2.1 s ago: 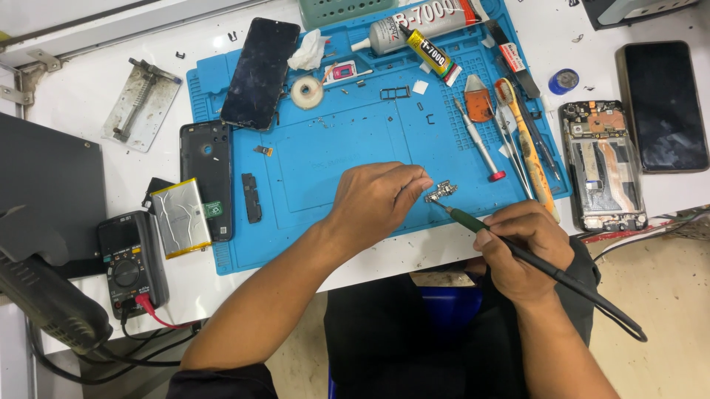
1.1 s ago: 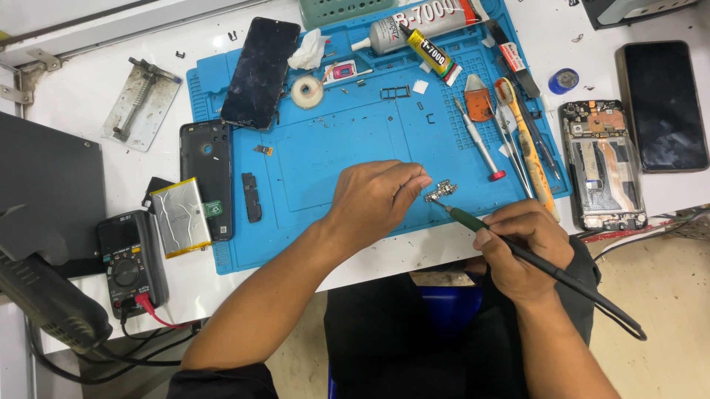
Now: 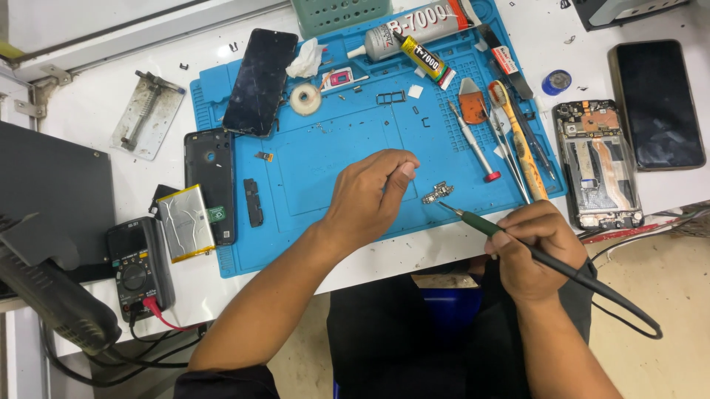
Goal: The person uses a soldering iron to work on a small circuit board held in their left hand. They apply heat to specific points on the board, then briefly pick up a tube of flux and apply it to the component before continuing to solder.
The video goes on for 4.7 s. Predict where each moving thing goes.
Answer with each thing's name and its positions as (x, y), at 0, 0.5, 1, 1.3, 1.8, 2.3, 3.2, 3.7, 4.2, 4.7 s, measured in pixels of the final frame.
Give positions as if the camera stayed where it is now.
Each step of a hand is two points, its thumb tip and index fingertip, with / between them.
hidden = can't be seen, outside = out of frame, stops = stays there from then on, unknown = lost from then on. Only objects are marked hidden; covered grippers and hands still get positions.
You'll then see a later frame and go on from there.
green and black soldering iron: (530, 250) (562, 260) (591, 254) (563, 262) (545, 263) (529, 265) (521, 265) (525, 264) (563, 258) (570, 271)
small circuit board: (437, 193) (437, 193) (440, 197) (444, 195) (445, 197) (443, 196) (441, 199) (441, 199) (449, 202) (449, 202)
left hand: (408, 167)/(417, 165) (396, 164)/(387, 125) (435, 188)/(456, 182) (435, 194)/(432, 186) (434, 203)/(438, 183) (434, 207)/(431, 191) (434, 210)/(427, 195) (434, 212)/(427, 194) (403, 125)/(401, 94) outside
right hand: (502, 226)/(510, 234) (541, 243)/(548, 249) (586, 245)/(587, 251) (543, 243)/(557, 250) (507, 241)/(526, 240) (488, 240)/(502, 244) (478, 245)/(487, 247) (487, 239)/(496, 247) (538, 237)/(552, 242) (533, 246)/(552, 250)

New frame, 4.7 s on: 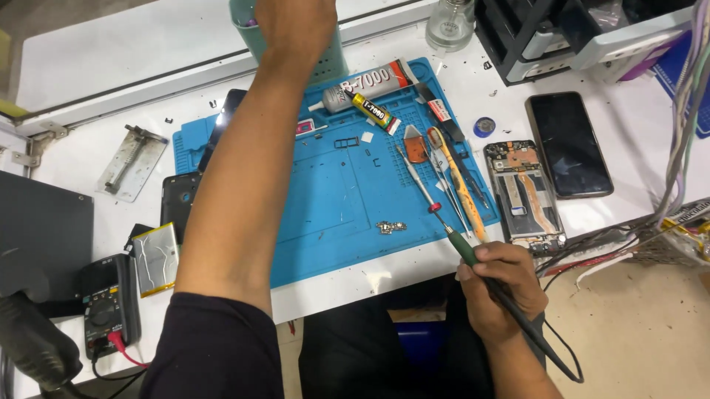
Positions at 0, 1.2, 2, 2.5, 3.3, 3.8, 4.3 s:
left hand: outside (287, 149)/(329, 193) (294, 160)/(340, 198) (296, 162)/(344, 200) (298, 164)/(345, 201) (298, 164)/(346, 203) (294, 165)/(340, 203)
right hand: (464, 265)/(478, 268) (475, 265)/(491, 277) (473, 267)/(485, 278) stops

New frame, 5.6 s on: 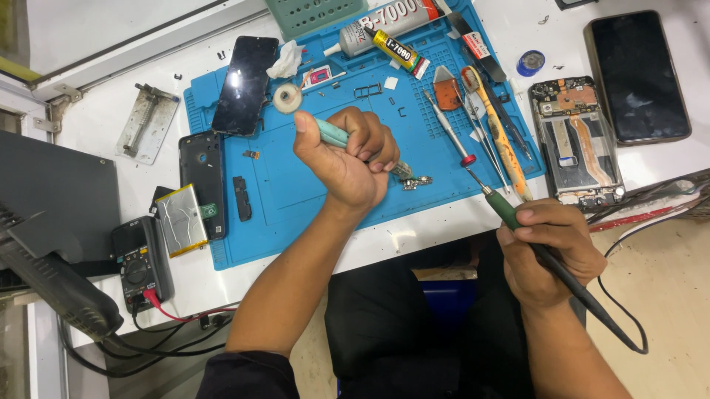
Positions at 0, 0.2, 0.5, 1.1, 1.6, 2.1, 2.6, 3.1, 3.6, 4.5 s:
green and black soldering iron: (537, 249) (537, 249) (536, 249) (535, 249) (534, 250) (535, 250) (535, 250) (538, 250) (538, 241) (535, 235)
flux syringe with teal plunger: (359, 146) (359, 146) (360, 148) (364, 148) (367, 149) (370, 153) (369, 153) (333, 128) outside hidden
left hand: (301, 115)/(357, 155) (301, 117)/(356, 155) (301, 119)/(358, 156) (307, 123)/(363, 157) (312, 124)/(368, 160) (318, 128)/(370, 164) (315, 131)/(370, 164) (253, 115)/(332, 133) outside (356, 14)/(354, 3)
right hand: (506, 224)/(521, 235) (505, 224)/(521, 233) (505, 224)/(520, 234) (504, 224)/(518, 234) (502, 223)/(516, 232) (503, 223)/(518, 233) (501, 225)/(517, 233) (504, 225)/(517, 230) (504, 219)/(515, 218) (502, 215)/(517, 217)

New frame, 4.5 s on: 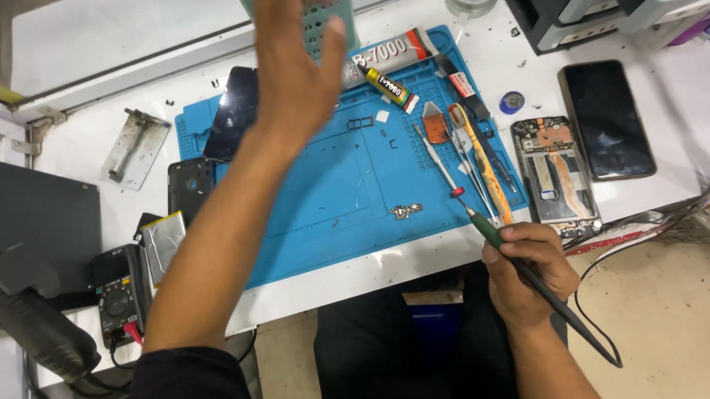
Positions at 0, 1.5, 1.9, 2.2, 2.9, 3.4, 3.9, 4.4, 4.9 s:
green and black soldering iron: (521, 267) (487, 269) stops
left hand: (355, 62)/(354, 53) (395, 218)/(395, 213) stops
right hand: (491, 247)/(505, 249) (456, 249)/(462, 256) stops

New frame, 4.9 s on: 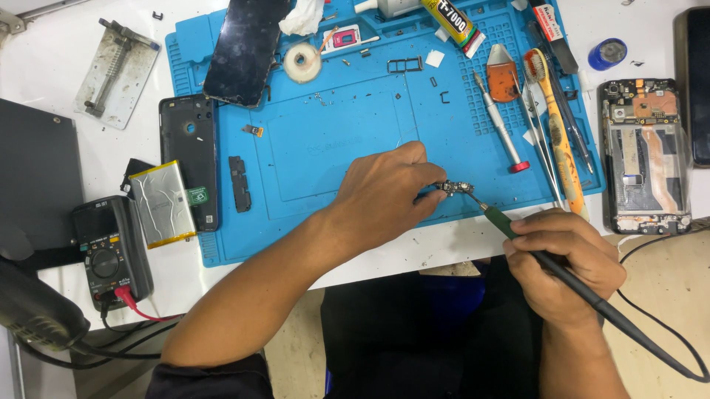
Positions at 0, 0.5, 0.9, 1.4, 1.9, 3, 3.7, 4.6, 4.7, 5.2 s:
green and black soldering iron: (549, 263) (547, 263) (551, 263) (552, 264) (549, 263) (556, 263) (551, 263) (567, 255) stops
right hand: (509, 233)/(518, 243) (504, 233)/(514, 242) (509, 235)/(520, 242) (509, 234)/(521, 243) (507, 234)/(517, 243) (513, 235)/(525, 243) (507, 234)/(520, 244) (527, 225)/(539, 224) stops

